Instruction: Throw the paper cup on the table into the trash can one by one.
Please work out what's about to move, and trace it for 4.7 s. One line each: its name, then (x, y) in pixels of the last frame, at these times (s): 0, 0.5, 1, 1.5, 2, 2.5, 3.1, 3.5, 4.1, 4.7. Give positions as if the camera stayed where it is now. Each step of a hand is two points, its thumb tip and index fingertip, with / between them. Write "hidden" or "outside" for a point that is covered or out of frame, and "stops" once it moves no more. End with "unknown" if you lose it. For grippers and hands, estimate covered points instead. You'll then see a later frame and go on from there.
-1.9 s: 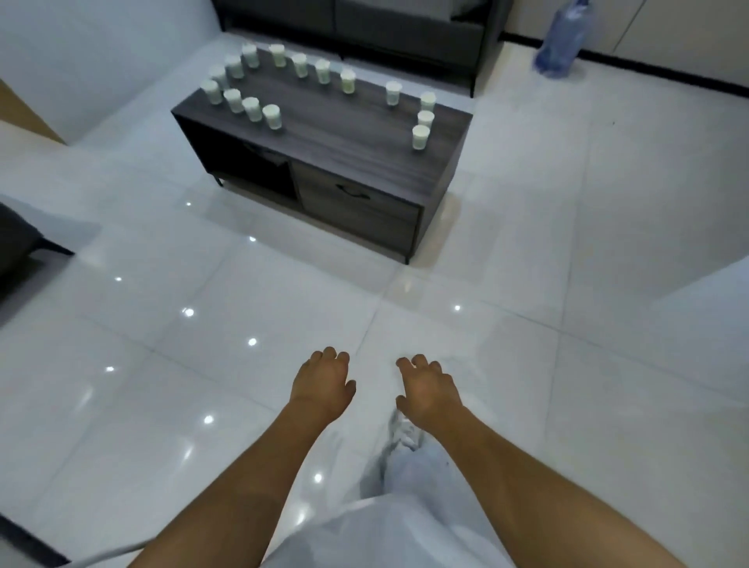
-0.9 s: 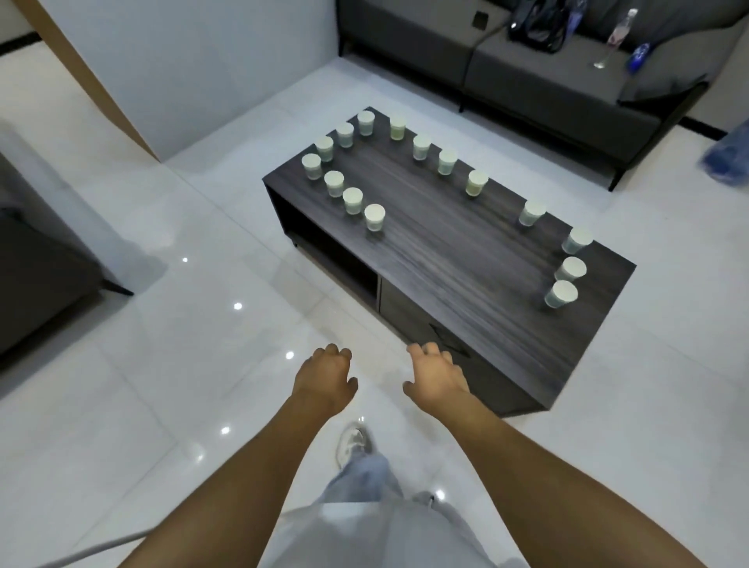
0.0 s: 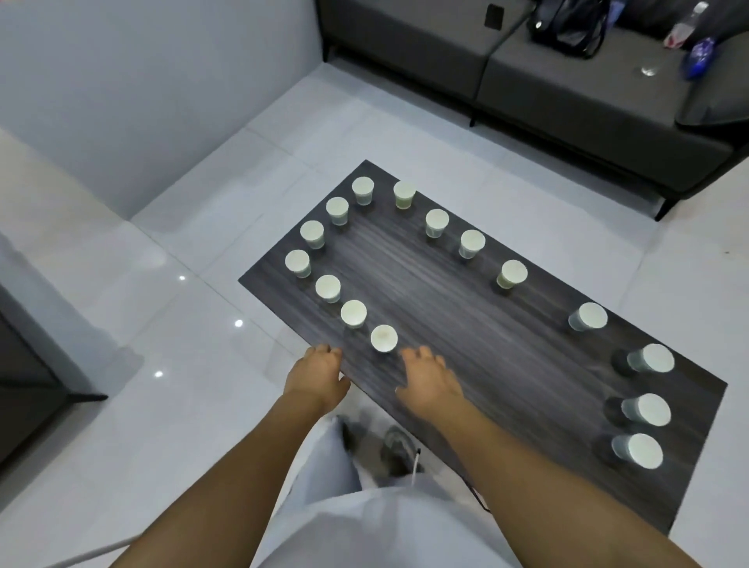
white paper cup: (384, 340) (384, 340) (381, 338) (386, 337) (466, 338) outside hidden hidden hidden hidden
white paper cup: (353, 314) (353, 314) (356, 314) (356, 312) (439, 283) outside hidden hidden hidden hidden
left hand: (347, 371)/(340, 350) (341, 301)/(346, 285) (355, 324)/(371, 306) (350, 318)/(369, 305) (425, 295)/(456, 279) outside unknown
right hand: (399, 382)/(404, 354) (376, 325)/(389, 306) (368, 343)/(384, 320) (377, 340)/(389, 320) (447, 338)/(482, 321) outside unknown

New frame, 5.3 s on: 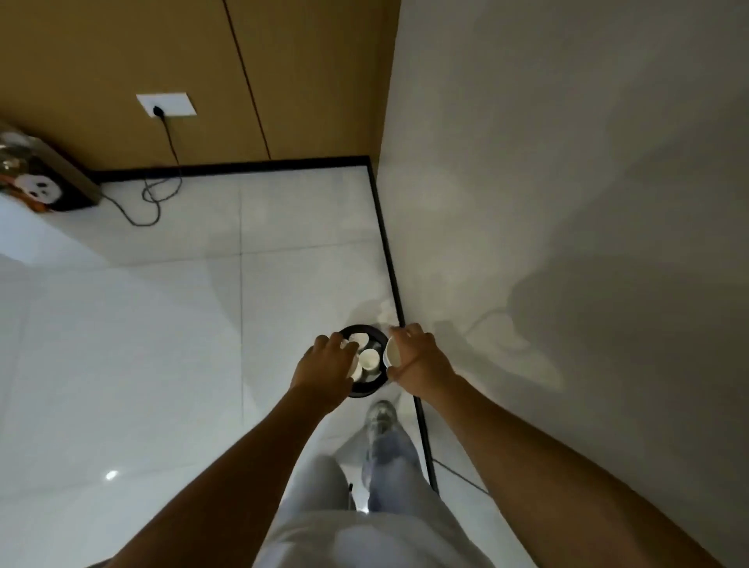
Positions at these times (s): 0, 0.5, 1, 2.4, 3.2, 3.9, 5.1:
white paper cup: (394, 355) (379, 351) (364, 356) (371, 363) stops
left hand: (352, 374)/(355, 339) (353, 363)/(343, 342) (360, 370)/(350, 351) (260, 432)/(246, 423) outside unknown
right hand: (387, 368)/(389, 326) (377, 362)/(375, 334) (365, 363)/(360, 342) (287, 409)/(264, 390) outside unknown

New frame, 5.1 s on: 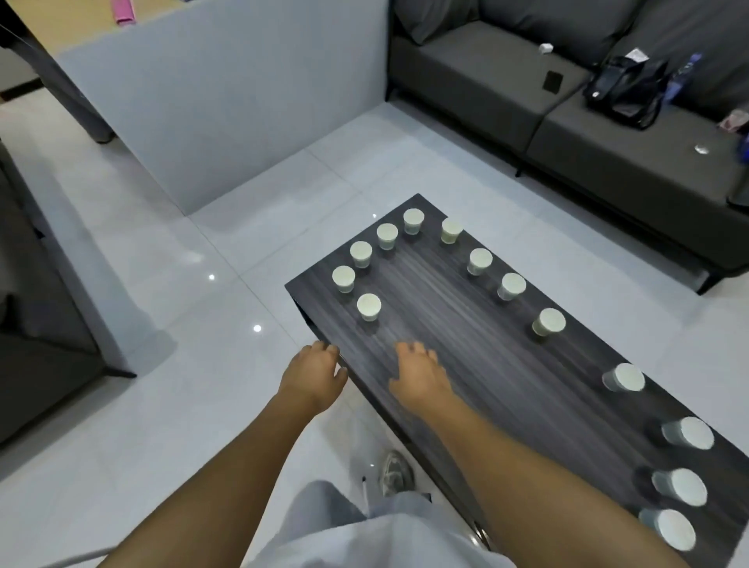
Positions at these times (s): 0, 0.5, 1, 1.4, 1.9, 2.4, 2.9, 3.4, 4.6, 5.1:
white paper cup: (369, 308) (369, 308) (369, 308) (366, 308) (375, 293) (388, 321) outside outside hidden hidden
white paper cup: (344, 279) (344, 279) (344, 279) (345, 280) (347, 266) (369, 271) outside outside hidden hidden
left hand: (344, 362)/(336, 348) (321, 272)/(321, 263) (339, 268)/(353, 251) (341, 285)/(357, 274) (346, 270)/(361, 261) (359, 273)/(381, 271) outside outside unknown
right hand: (393, 376)/(397, 348) (359, 292)/(369, 277) (355, 286)/(373, 272) (359, 308)/(368, 292) (366, 289)/(379, 280) (373, 320)/(400, 310) outside outside unknown

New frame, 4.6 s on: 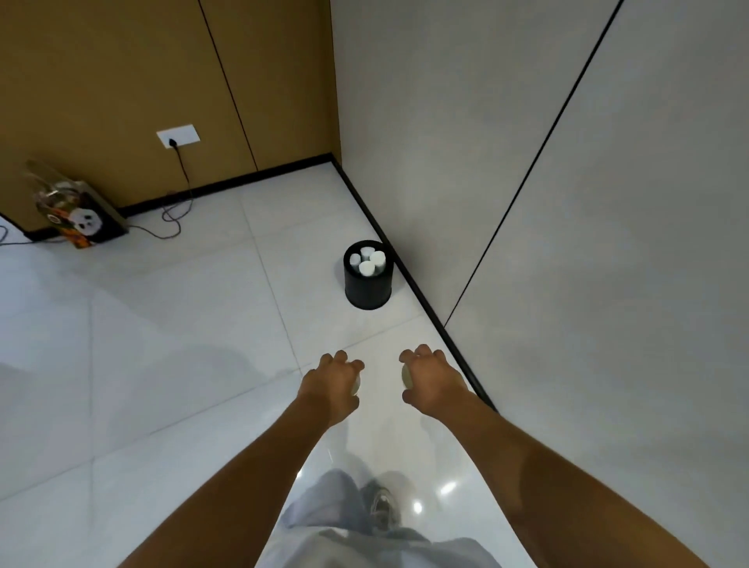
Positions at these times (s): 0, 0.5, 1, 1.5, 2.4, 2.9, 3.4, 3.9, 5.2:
white paper cup: (410, 375) (398, 232) (394, 189) (378, 218) (377, 256) hidden hidden hidden hidden
white paper cup: (350, 382) (354, 234) (361, 192) (362, 219) (369, 260) (352, 213) hidden hidden hidden
left hand: (356, 393)/(359, 363) (357, 242)/(360, 226) (367, 195)/(360, 187) (369, 223)/(360, 216) (377, 265)/(366, 258) (342, 219)/(334, 224) (293, 261)/(280, 273) (272, 542)/outside unknown
right hand: (410, 389)/(405, 358) (395, 237)/(394, 220) (391, 191)/(389, 182) (378, 222)/(374, 214) (375, 262)/(369, 254) (352, 214)/(341, 211) (306, 250)/(284, 256) (264, 485)/(236, 510) unknown

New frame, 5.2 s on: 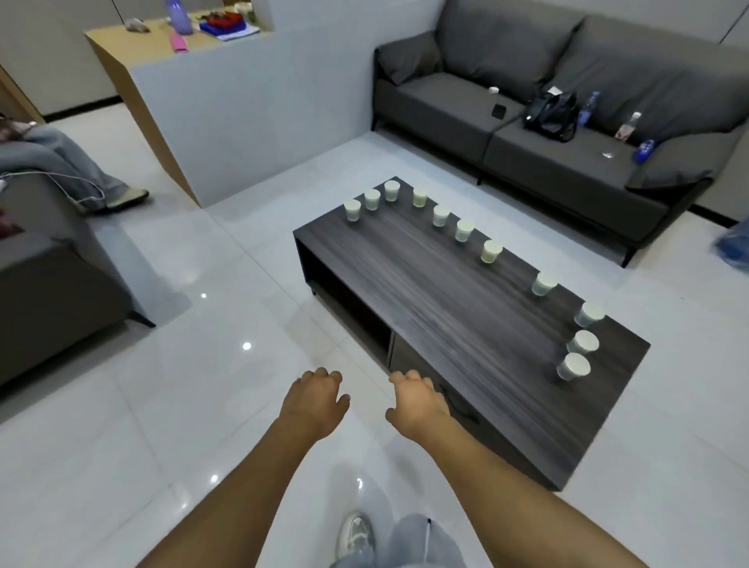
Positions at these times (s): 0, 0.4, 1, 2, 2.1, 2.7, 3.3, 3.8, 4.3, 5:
white paper cup: (352, 210) (352, 210) (352, 210) (352, 210) (352, 210) (352, 210) (352, 210) (351, 208) (332, 182) (198, 202)
white paper cup: (372, 199) (372, 199) (372, 199) (372, 199) (372, 199) (372, 199) (372, 199) (372, 201) (356, 178) (240, 199)
left hand: (347, 390)/(337, 375) (319, 280)/(311, 275) (262, 194)/(256, 197) (286, 119)/(288, 122) (295, 119)/(298, 122) (333, 123)/(341, 129) (366, 165)/(375, 172) (366, 193)/(373, 204) (354, 169)/(355, 181) (239, 188)/(232, 203)
right hand: (394, 407)/(394, 377) (358, 291)/(358, 272) (298, 200)/(300, 193) (300, 134)/(310, 135) (308, 135)/(318, 136) (328, 139)/(339, 147) (350, 180)/(360, 190) (352, 202)/(360, 211) (335, 175)/(339, 187) (203, 192)/(197, 207)

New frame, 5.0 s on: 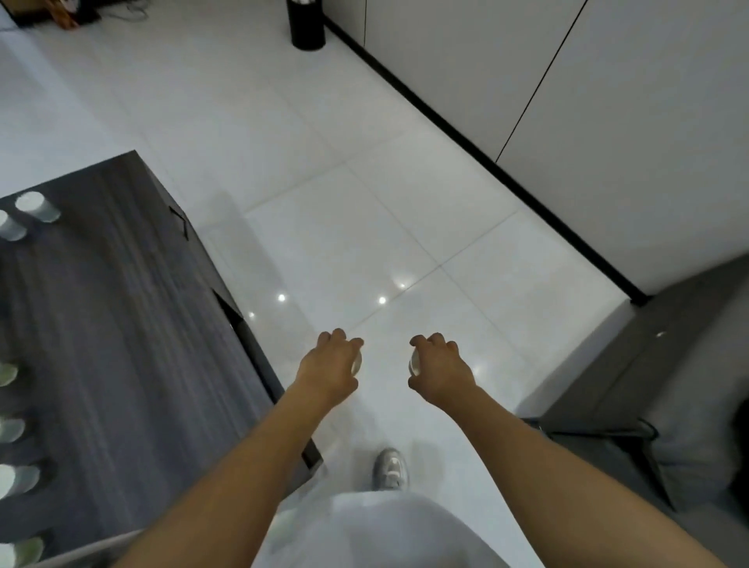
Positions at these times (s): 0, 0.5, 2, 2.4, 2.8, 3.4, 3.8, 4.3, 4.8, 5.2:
white paper cup: (419, 362) (392, 228) outside outside outside outside outside outside outside hidden
white paper cup: (351, 361) (339, 226) outside outside outside outside outside outside outside hidden
left hand: (350, 373)/(359, 340) (344, 231)/(344, 208) outside outside outside outside outside outside outside outside
right hand: (414, 378)/(415, 342) (390, 236)/(387, 213) outside outside outside outside outside outside outside outside

